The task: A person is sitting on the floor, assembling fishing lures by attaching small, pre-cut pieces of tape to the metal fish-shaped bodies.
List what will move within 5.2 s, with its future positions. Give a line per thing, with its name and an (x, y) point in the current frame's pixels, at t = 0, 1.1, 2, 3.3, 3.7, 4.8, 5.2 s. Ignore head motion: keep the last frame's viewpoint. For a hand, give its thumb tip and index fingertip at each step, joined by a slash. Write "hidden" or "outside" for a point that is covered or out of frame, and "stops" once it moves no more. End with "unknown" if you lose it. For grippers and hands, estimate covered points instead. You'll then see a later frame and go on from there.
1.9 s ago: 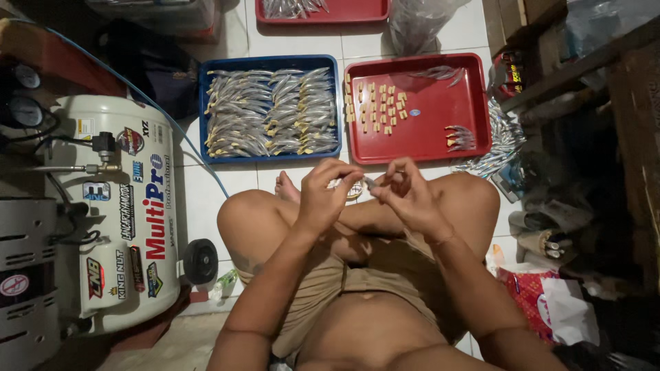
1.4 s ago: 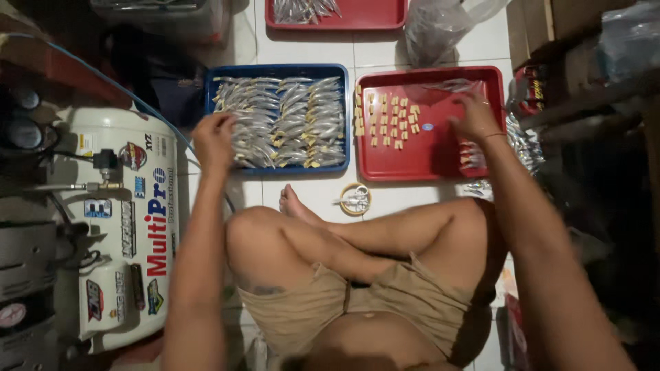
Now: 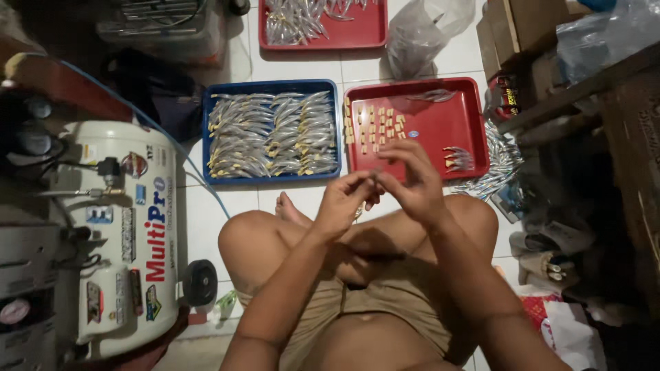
silver fish-shaped lure: (370, 181) (358, 205) (348, 198) (381, 239) (378, 243) (367, 222) (368, 221)
small piece of yellowish tape: hidden hidden (390, 149) (389, 215) (388, 221) (379, 200) (379, 201)
left hand: (372, 187)/(378, 184) (364, 208)/(369, 197) (347, 202)/(351, 194) (380, 232)/(391, 231) (378, 233)/(386, 235) (369, 220)/(375, 213) (375, 220)/(375, 210)
right hand: (378, 182)/(381, 159) (417, 115)/(420, 114) (389, 148)/(389, 149) (391, 220)/(394, 209) (388, 227)/(390, 216) (402, 222)/(415, 197) (394, 220)/(384, 226)

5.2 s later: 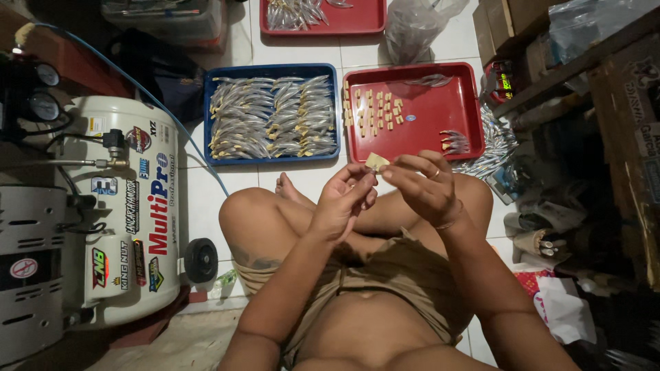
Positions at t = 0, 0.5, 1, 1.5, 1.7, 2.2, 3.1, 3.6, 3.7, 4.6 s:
silver fish-shaped lure: (365, 181) (361, 184) (364, 181) (364, 182) (367, 179) (365, 180) (372, 181) (375, 194) (375, 201) (373, 199)
small piece of yellowish tape: (376, 162) (375, 162) (379, 166) (379, 163) (382, 162) (384, 162) (390, 168) (387, 168) (382, 177) (388, 180)
left hand: (372, 183)/(372, 175) (379, 187)/(372, 180) (379, 191)/(378, 184) (380, 183)/(371, 174) (374, 182)/(374, 173) (380, 184)/(375, 176) (386, 192)/(382, 183) (373, 182)/(384, 185) (373, 185)/(382, 194) (378, 184)/(393, 192)
right hand: (390, 178)/(381, 182) (384, 169)/(389, 168) (383, 175)/(401, 151) (389, 167)/(416, 146) (380, 176)/(407, 153) (386, 172)/(413, 164) (399, 161)/(409, 154) (386, 179)/(413, 145) (388, 181)/(408, 149) (395, 173)/(392, 167)

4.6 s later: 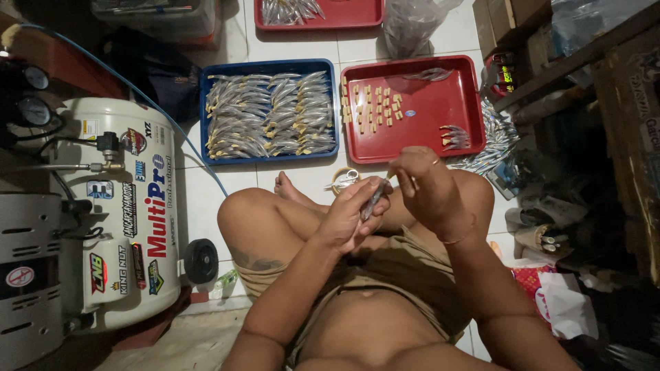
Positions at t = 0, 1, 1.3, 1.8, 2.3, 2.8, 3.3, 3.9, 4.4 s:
silver fish-shaped lure: (372, 200) (334, 139) (229, 120) hidden hidden hidden hidden hidden hidden
silver fish-shaped lure: hidden hidden hidden (424, 86) (411, 100) (373, 203) (380, 209) (378, 188) (374, 189)
left hand: (377, 184)/(392, 192) (318, 156)/(321, 137) (220, 118)/(220, 113) (226, 133)/(222, 130) (269, 133)/(275, 126) (369, 193)/(384, 198) (375, 199)/(392, 206) (375, 198)/(384, 179) (368, 196)/(380, 175)
right hand: (394, 173)/(391, 167) (372, 147)/(370, 137) (414, 87)/(420, 63) (433, 94)/(435, 88) (418, 111)/(404, 108) (383, 197)/(387, 192) (383, 200)/(391, 199) (484, 222)/(487, 220) (514, 164)/(512, 158)

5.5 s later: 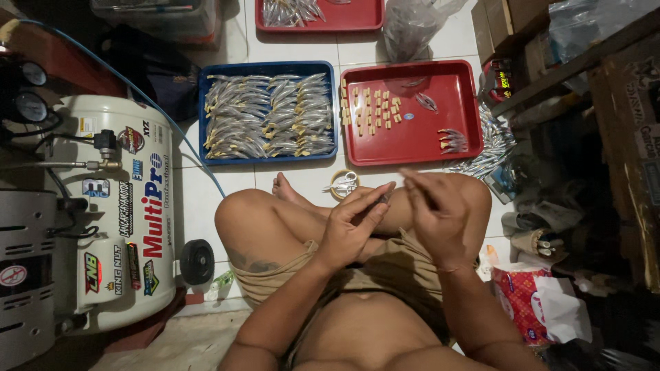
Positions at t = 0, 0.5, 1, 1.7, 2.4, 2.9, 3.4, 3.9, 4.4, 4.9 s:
silver fish-shaped lure: (375, 202) (332, 191) (329, 189) (313, 180) (328, 184) (368, 189) (374, 207) stops
small piece of yellowish tape: hidden hidden hidden (349, 112) (358, 139) (403, 176) (386, 187) (380, 189) (382, 189) (384, 180)
left hand: (387, 211)/(390, 189) (338, 188)/(340, 191) (341, 188)/(341, 186) (313, 180)/(320, 173) (329, 183)/(336, 178) (364, 189)/(376, 185) (368, 202)/(385, 202) stops
right hand: (408, 187)/(407, 178) (494, 197)/(486, 198) (506, 138)/(532, 116) (346, 118)/(350, 108) (354, 146)/(360, 136) (402, 186)/(405, 162) (384, 189)/(387, 177) (375, 189)/(379, 180) (377, 187)/(379, 180) (388, 185)/(385, 159)

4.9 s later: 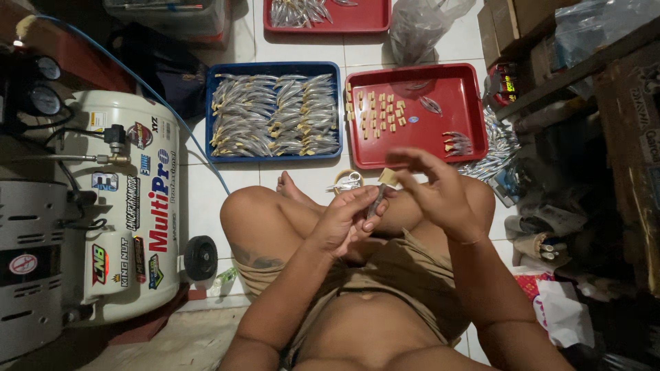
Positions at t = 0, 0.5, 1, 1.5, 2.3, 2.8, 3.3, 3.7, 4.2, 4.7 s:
silver fish-shaped lure: (375, 201) (368, 186) (365, 182) (361, 188) (370, 188) (366, 185) (366, 186) (370, 182) (372, 185) (370, 199)
small piece of yellowish tape: (389, 177) (380, 171) (377, 163) (378, 165) (385, 171) (382, 168) (385, 169) (387, 166) (387, 167) (383, 177)
left hand: (376, 194)/(391, 200) (369, 188)/(376, 181) (372, 189)/(371, 179) (379, 191)/(373, 180) (383, 200)/(380, 189) (379, 188)/(375, 177) (378, 194)/(376, 182) (381, 193)/(379, 184) (379, 190)/(379, 184) (373, 184)/(381, 196)
right hand: (393, 182)/(391, 156) (402, 172)/(404, 142) (389, 183)/(380, 186) (381, 176)/(377, 178) (394, 170)/(401, 147) (384, 180)/(407, 158) (391, 177)/(410, 174) (381, 178)/(403, 161) (395, 162)/(407, 149) (384, 184)/(400, 158)

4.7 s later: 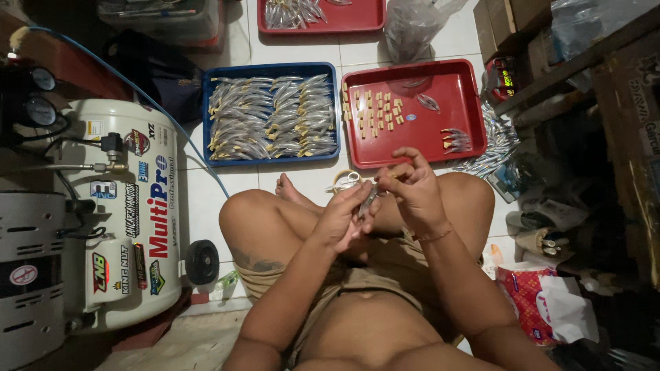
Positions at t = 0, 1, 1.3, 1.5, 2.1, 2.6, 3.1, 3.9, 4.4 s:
silver fish-shaped lure: (367, 201) (371, 199) (367, 187) (366, 186) (289, 160) (222, 121) (221, 126) hidden hidden
silver fish-shaped lure: (428, 103) (428, 103) (428, 103) (428, 103) (428, 103) (428, 103) (428, 103) (402, 82) (361, 183)
small piece of yellowish tape: (379, 178) (387, 175) (370, 166) (370, 167) hidden hidden hidden hidden hidden
left hand: (369, 186)/(378, 197) (373, 188)/(387, 196) (362, 183)/(375, 187) (359, 180)/(370, 183) (270, 150)/(274, 158) (211, 117)/(208, 110) (207, 120)/(206, 116) (329, 167)/(339, 171) (364, 177)/(375, 173)
right hand: (381, 185)/(397, 159) (393, 177)/(401, 162) (406, 163)/(414, 156) (367, 199)/(376, 186) (412, 288)/(284, 202) (341, 153)/(341, 126) (399, 122)/(402, 111) (414, 89)/(403, 82) (390, 173)/(398, 149)

